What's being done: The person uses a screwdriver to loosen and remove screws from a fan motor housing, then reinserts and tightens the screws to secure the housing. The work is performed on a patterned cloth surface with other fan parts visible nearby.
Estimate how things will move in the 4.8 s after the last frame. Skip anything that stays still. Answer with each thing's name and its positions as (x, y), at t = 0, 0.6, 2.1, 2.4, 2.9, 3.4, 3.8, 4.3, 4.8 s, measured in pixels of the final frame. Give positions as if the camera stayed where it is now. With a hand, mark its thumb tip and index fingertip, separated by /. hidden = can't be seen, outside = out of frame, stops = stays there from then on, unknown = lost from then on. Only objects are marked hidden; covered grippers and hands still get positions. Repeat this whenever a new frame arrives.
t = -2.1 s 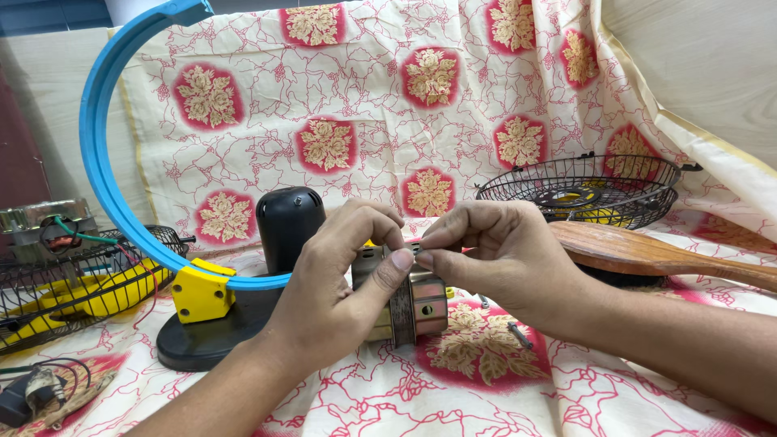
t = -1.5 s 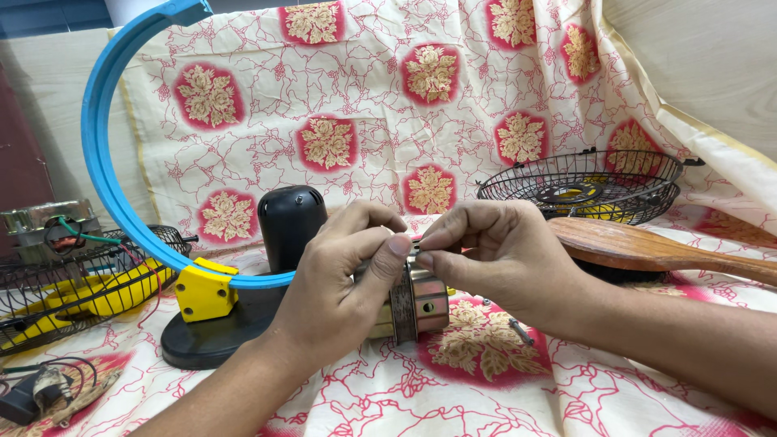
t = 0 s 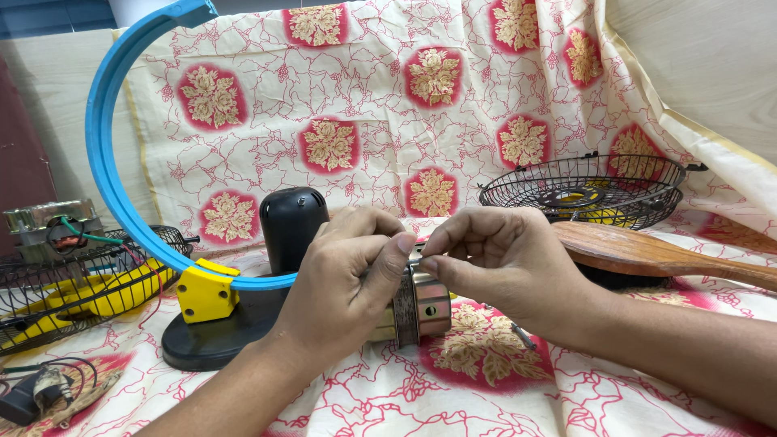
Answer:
long metal screw: (416, 252) (417, 251) (439, 215) (436, 229) (439, 232) (448, 219) (445, 211) (438, 206) (415, 221)
left hand: (414, 245)/(400, 265) (407, 238)/(399, 256) (335, 206)/(322, 254) (355, 223)/(351, 297) (388, 248)/(378, 292) (413, 281)/(425, 268) (416, 302)/(377, 233) (423, 304)/(401, 232) (410, 247)/(400, 237)
right hand: (437, 264)/(428, 255) (438, 258)/(427, 250) (463, 215)/(460, 212) (459, 225)/(452, 227) (459, 228)/(450, 227) (474, 216)/(468, 217) (467, 202)/(459, 202) (466, 203)/(453, 204) (440, 226)/(428, 215)

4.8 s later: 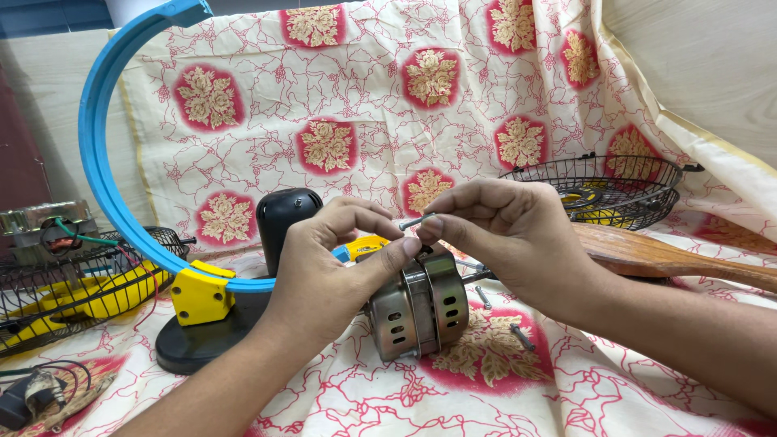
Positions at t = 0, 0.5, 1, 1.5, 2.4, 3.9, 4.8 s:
long metal screw: (414, 222) (407, 231) (406, 238) (413, 235) (446, 234) (430, 271) (431, 272)
left hand: (409, 248)/(399, 238) (426, 247)/(406, 232) (418, 242)/(409, 219) (422, 245)/(413, 234) (372, 251)/(376, 234) (396, 301)/(398, 285) (390, 301)/(395, 283)
right hand: (439, 228)/(427, 216) (440, 224)/(426, 219) (441, 225)/(424, 226) (438, 215)/(426, 223) (468, 239)/(458, 232) (460, 277)/(449, 267) (451, 278)/(441, 260)

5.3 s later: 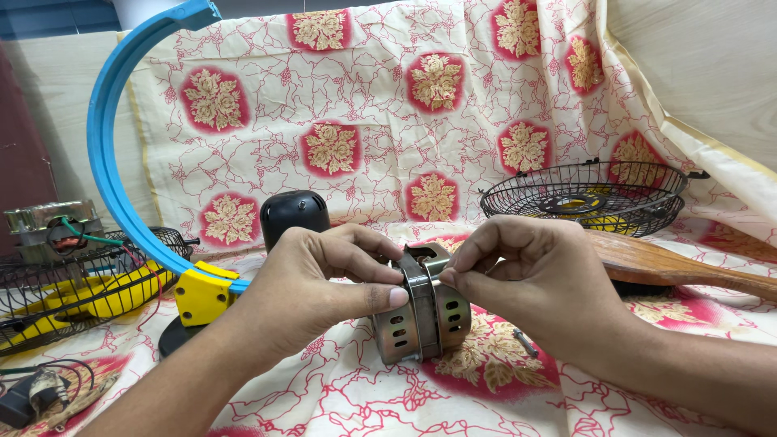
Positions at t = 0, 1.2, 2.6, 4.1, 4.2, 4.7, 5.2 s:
black-handled screwdriver: hidden hidden hidden (510, 274) (507, 261) (576, 238) (569, 262)
left hand: (398, 303)/(401, 289) (395, 298)/(393, 283) (397, 304)/(390, 277) (394, 299)/(395, 289) (395, 299)/(396, 288) (395, 297)/(389, 279) (394, 295)/(390, 279)
right hand: (456, 280)/(455, 272) (446, 284)/(447, 274) (446, 292)/(434, 278) (516, 297)/(512, 257) (513, 273)/(515, 260) (648, 238)/(623, 226) (634, 257)/(603, 247)

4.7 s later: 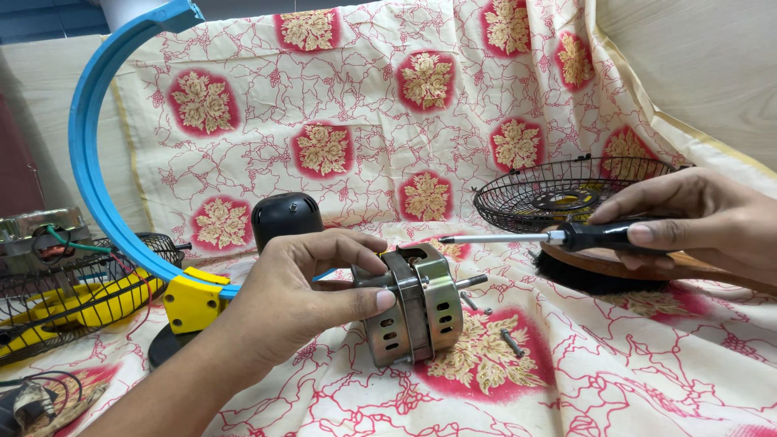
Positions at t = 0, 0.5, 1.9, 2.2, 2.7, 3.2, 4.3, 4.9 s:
black-handled screwdriver: (568, 237) (562, 261) (553, 253) (550, 259) (550, 260) (550, 259) (545, 246) (545, 254)
right hand: (639, 236)/(615, 224) (625, 255)/(595, 245) (615, 256)/(601, 237) (614, 260)/(598, 242) (614, 255)/(598, 242) (616, 250)/(595, 237) (637, 228)/(613, 210) (634, 257)/(615, 223)

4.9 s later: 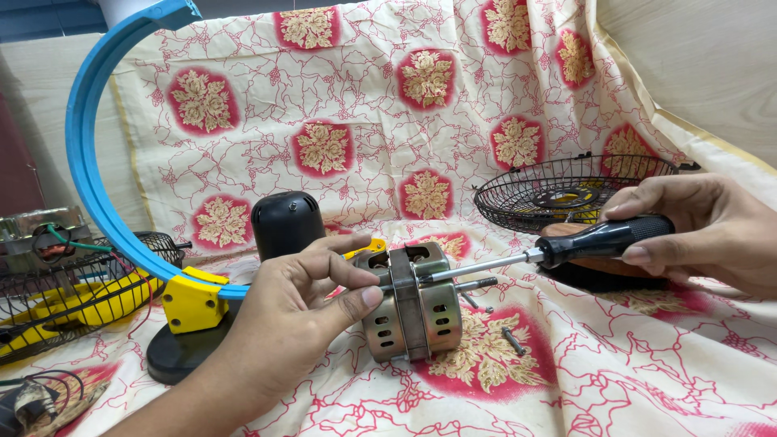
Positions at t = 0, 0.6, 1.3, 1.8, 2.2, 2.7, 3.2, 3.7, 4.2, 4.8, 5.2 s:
black-handled screwdriver: (546, 252) (550, 253) (552, 253) (552, 261) (550, 262) (549, 258) (549, 253) (546, 252) (554, 266) (554, 272) (545, 262)
right hand: (636, 256)/(617, 221) (645, 254)/(625, 218) (642, 243)/(628, 219) (650, 236)/(623, 230) (641, 254)/(619, 233) (641, 267)/(615, 226) (644, 224)/(622, 217) (643, 234)/(623, 223) (641, 231)/(616, 245) (655, 289)/(616, 253) (633, 233)/(606, 236)

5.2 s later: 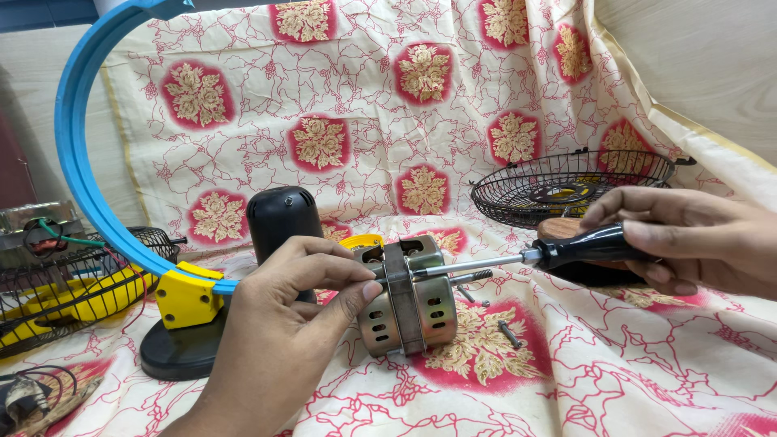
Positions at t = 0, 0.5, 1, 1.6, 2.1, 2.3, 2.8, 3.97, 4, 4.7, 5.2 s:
metal fan motor: (403, 296) (402, 297) (399, 296) (391, 300) stops
long metal screw: (401, 277) (400, 278) (397, 275) (389, 280) stops
black-handled screwdriver: (543, 255) (541, 247) (538, 250) (531, 250) (528, 250) (526, 254) (527, 254) (532, 254) stops
left hand: (369, 292)/(375, 283) (368, 294)/(373, 285) (362, 292)/(368, 279) (359, 295)/(360, 291) (355, 291)/(356, 285) (357, 289)/(360, 279) (352, 291)/(347, 277) (342, 284)/(346, 269) (341, 282)/(345, 269) (343, 284)/(344, 271) (343, 274)/(346, 262)
right hand: (630, 225)/(603, 229) (624, 222)/(607, 211) (629, 211)/(610, 220) (636, 206)/(605, 205) (643, 234)/(622, 210) (631, 213)/(596, 210) (627, 233)/(607, 206) (648, 235)/(627, 222) (657, 240)/(634, 226) (639, 222)/(616, 209) (635, 227)/(610, 212)

